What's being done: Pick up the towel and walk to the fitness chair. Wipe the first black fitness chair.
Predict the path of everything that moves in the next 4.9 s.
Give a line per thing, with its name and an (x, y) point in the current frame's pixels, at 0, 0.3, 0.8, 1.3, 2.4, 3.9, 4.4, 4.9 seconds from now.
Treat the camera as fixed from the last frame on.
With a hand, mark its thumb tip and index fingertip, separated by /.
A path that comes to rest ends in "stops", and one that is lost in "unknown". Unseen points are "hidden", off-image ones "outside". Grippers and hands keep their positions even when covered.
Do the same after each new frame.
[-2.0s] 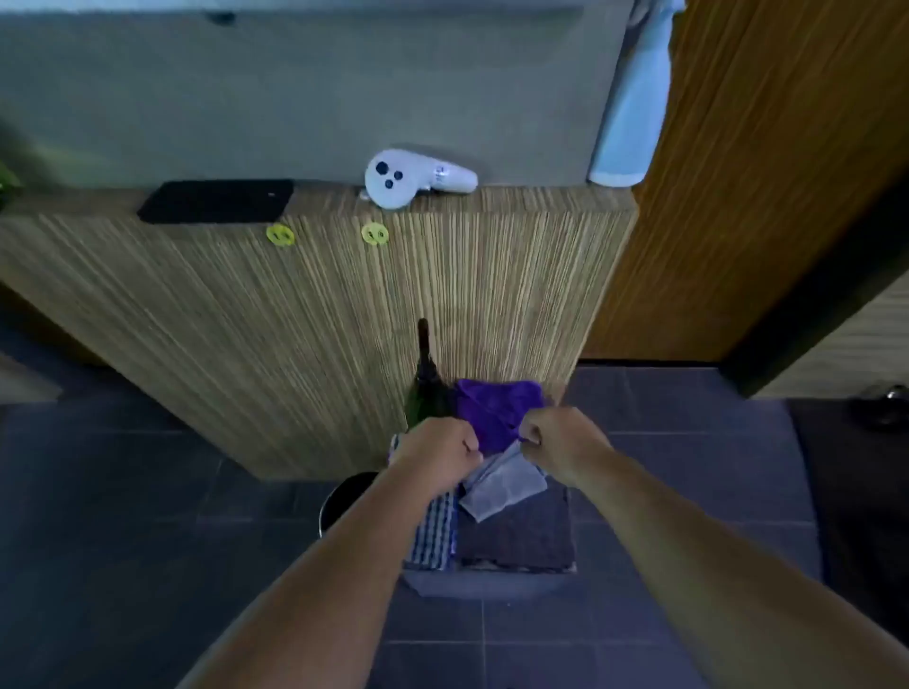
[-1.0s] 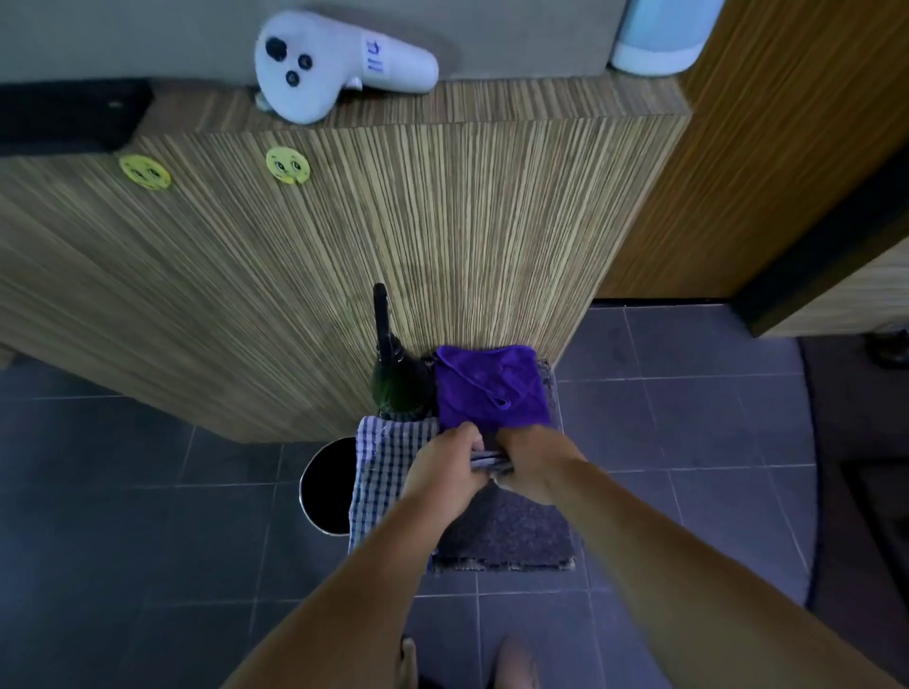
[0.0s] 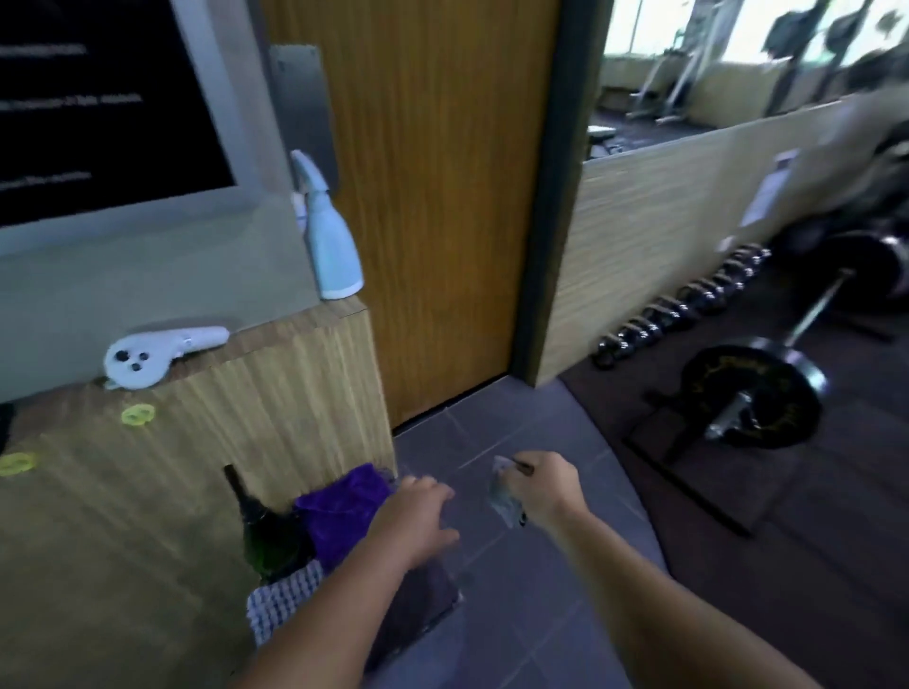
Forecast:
small gray towel: (506, 493) (727, 459) outside outside outside outside outside outside
left hand: (459, 526)/(453, 487) (664, 497)/(661, 460) outside outside outside outside outside outside
right hand: (515, 472)/(521, 487) (732, 458)/(724, 457) outside outside outside outside outside outside

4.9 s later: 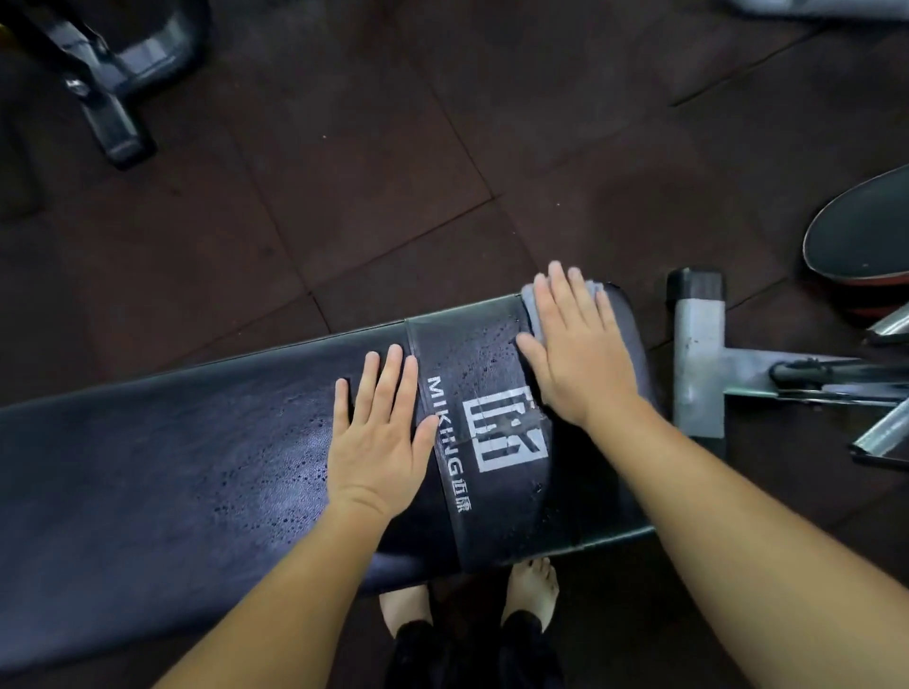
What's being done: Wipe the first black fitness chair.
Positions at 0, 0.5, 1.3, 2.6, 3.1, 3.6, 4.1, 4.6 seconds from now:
small gray towel: (557, 320) (586, 310) (588, 485) (443, 323) (523, 342) (537, 427) (552, 481) (470, 395)
left hand: (427, 414)/(401, 361) (424, 415)/(401, 361) (427, 417)/(403, 361) (379, 446)/(358, 390) (380, 446)/(358, 390) (379, 446)/(356, 391) (378, 445)/(356, 390) (213, 476)/(187, 424)
right hand: (527, 335)/(547, 283) (559, 323)/(583, 273) (540, 505)/(589, 443) (399, 346)/(424, 295) (469, 351)/(511, 298) (485, 434)/(532, 379) (499, 478)/(559, 432) (411, 396)/(472, 352)

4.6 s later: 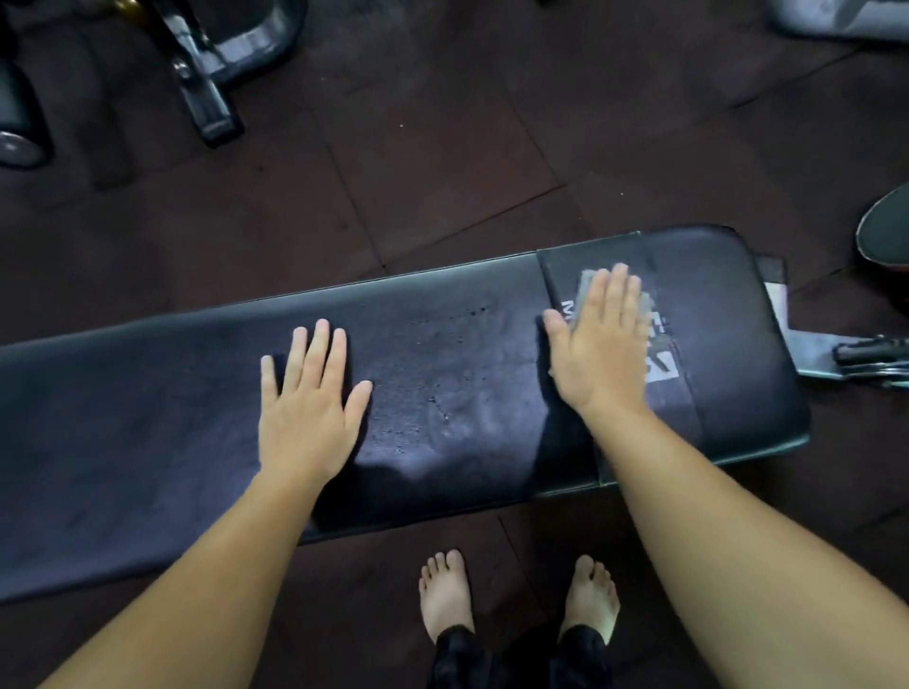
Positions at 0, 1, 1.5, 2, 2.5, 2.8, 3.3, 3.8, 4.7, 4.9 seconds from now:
small gray towel: (608, 313) (506, 293) (523, 338) (535, 409) (388, 426) (312, 429) (361, 317) (405, 312) (172, 349) (194, 345)
left hand: (361, 382)/(333, 336) (354, 385)/(328, 335) (352, 383)/(328, 334) (338, 416)/(321, 364) (216, 434)/(202, 382) (219, 434)/(202, 382) (221, 434)/(207, 382) (223, 434)/(208, 383) (53, 435)/(41, 386) (51, 441)/(42, 388)
right hand: (553, 311)/(606, 276) (468, 308)/(507, 259) (491, 351)/(529, 301) (492, 419)/(544, 371) (351, 454)/(385, 388) (263, 456)/(309, 391) (304, 331)/(354, 283) (344, 314)/(405, 276) (103, 379)/(150, 320) (156, 374)/(183, 316)

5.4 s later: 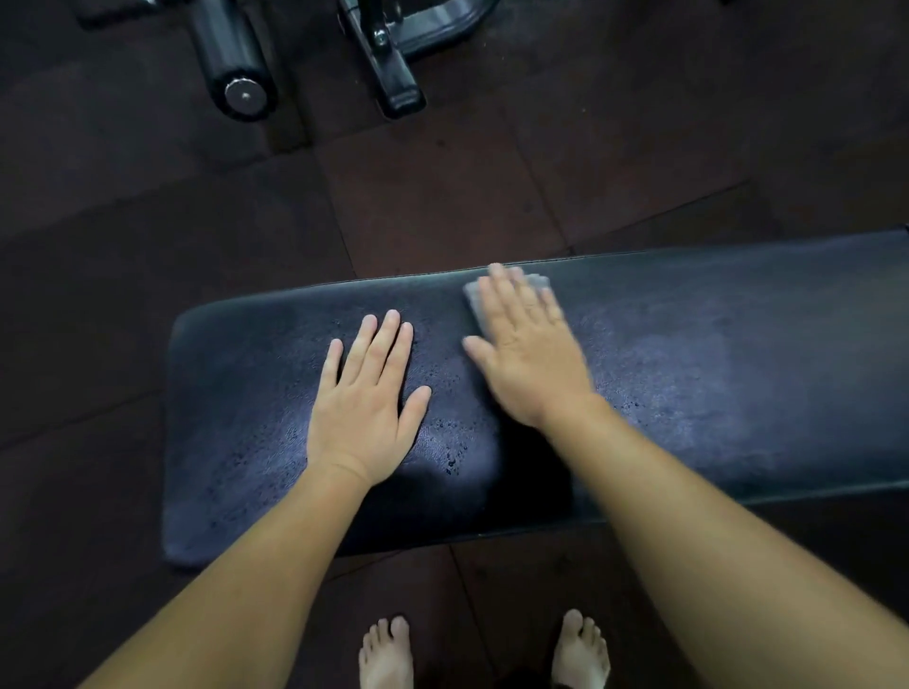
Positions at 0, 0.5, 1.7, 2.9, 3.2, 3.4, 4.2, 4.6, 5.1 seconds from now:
small gray towel: (507, 308) (522, 387) (430, 408) (436, 313) (295, 333) (272, 336) (215, 325) (197, 333) (185, 393)
left hand: (416, 384)/(397, 327) (418, 384)/(396, 326) (291, 401)/(281, 343) (280, 399)/(271, 340) (178, 369)/(163, 322) (180, 369)/(160, 325) (135, 366)/(162, 339) (85, 382)/(163, 355) (84, 436)/(168, 404)
right hand: (473, 335)/(487, 277) (481, 425)/(504, 362) (395, 436)/(417, 375) (394, 328)/(429, 278) (237, 353)/(289, 297) (236, 359)/(267, 299) (177, 328)/(202, 277) (160, 334)/(185, 283) (150, 406)/(175, 347)

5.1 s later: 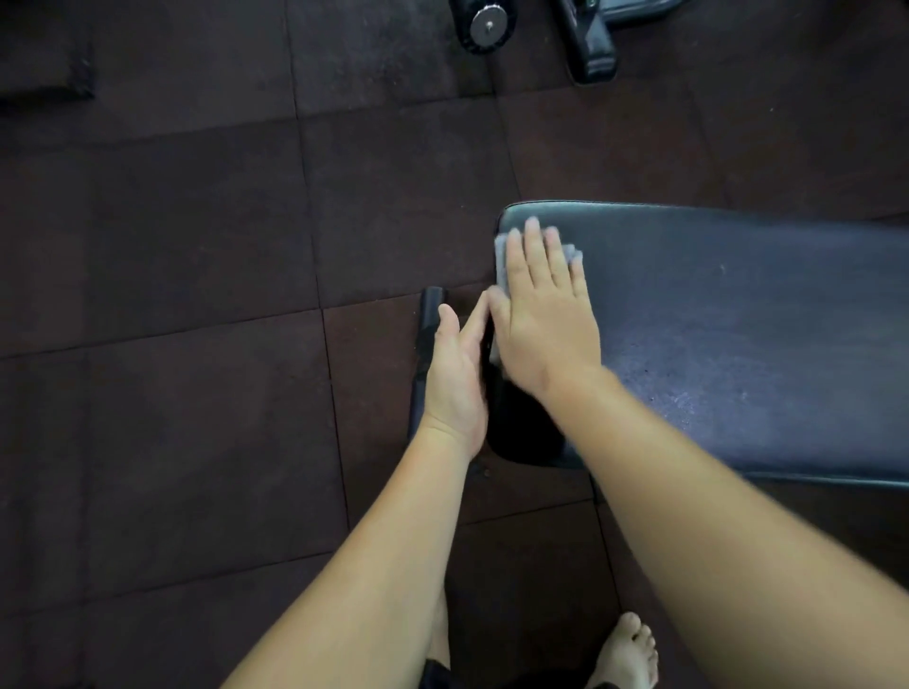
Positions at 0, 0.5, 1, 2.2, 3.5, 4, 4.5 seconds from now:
small gray towel: (531, 281) (532, 369) (611, 380) (732, 276) (600, 356) (581, 382) (591, 429)
left hand: (449, 300)/(490, 292) (454, 332)/(495, 320) (499, 346)/(493, 318) (532, 357)/(494, 310) (505, 337)/(503, 319) (531, 327)/(508, 320) (553, 374)/(482, 331)
right hand: (502, 286)/(525, 234) (497, 385)/(516, 325) (589, 382)/(600, 319) (700, 262)/(740, 227) (559, 363)/(588, 305) (537, 392)/(570, 329) (585, 402)/(583, 324)

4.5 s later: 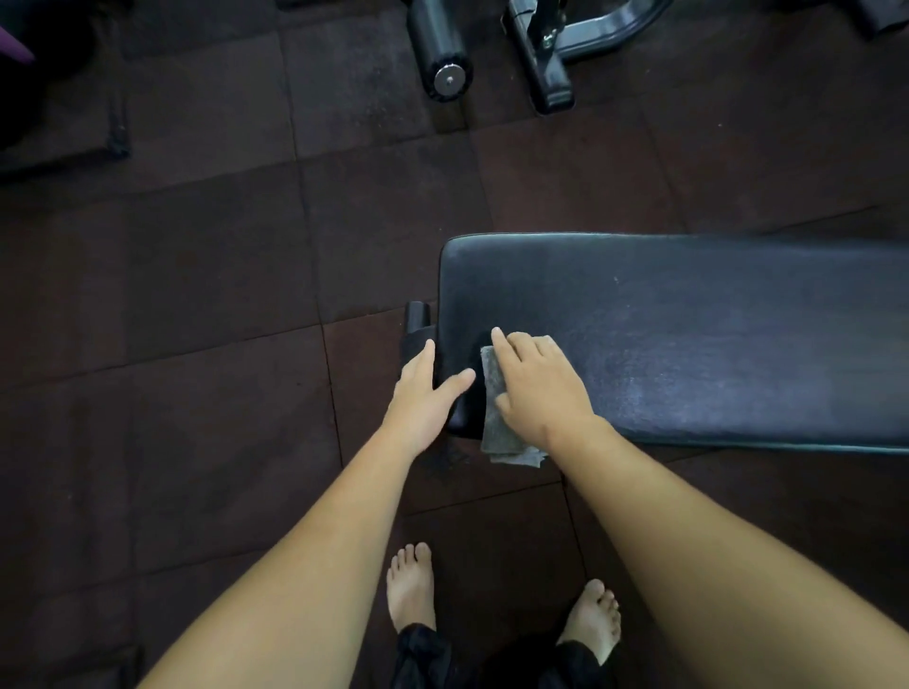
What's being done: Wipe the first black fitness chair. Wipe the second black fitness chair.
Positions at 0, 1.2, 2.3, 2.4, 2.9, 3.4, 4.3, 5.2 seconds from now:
small gray towel: (507, 409) (821, 556) outside outside outside outside outside outside
left hand: (472, 368)/(429, 339) (779, 475)/(810, 478) outside outside outside outside outside outside
right hand: (501, 389)/(500, 330) (822, 675)/(739, 392) outside outside outside outside outside outside

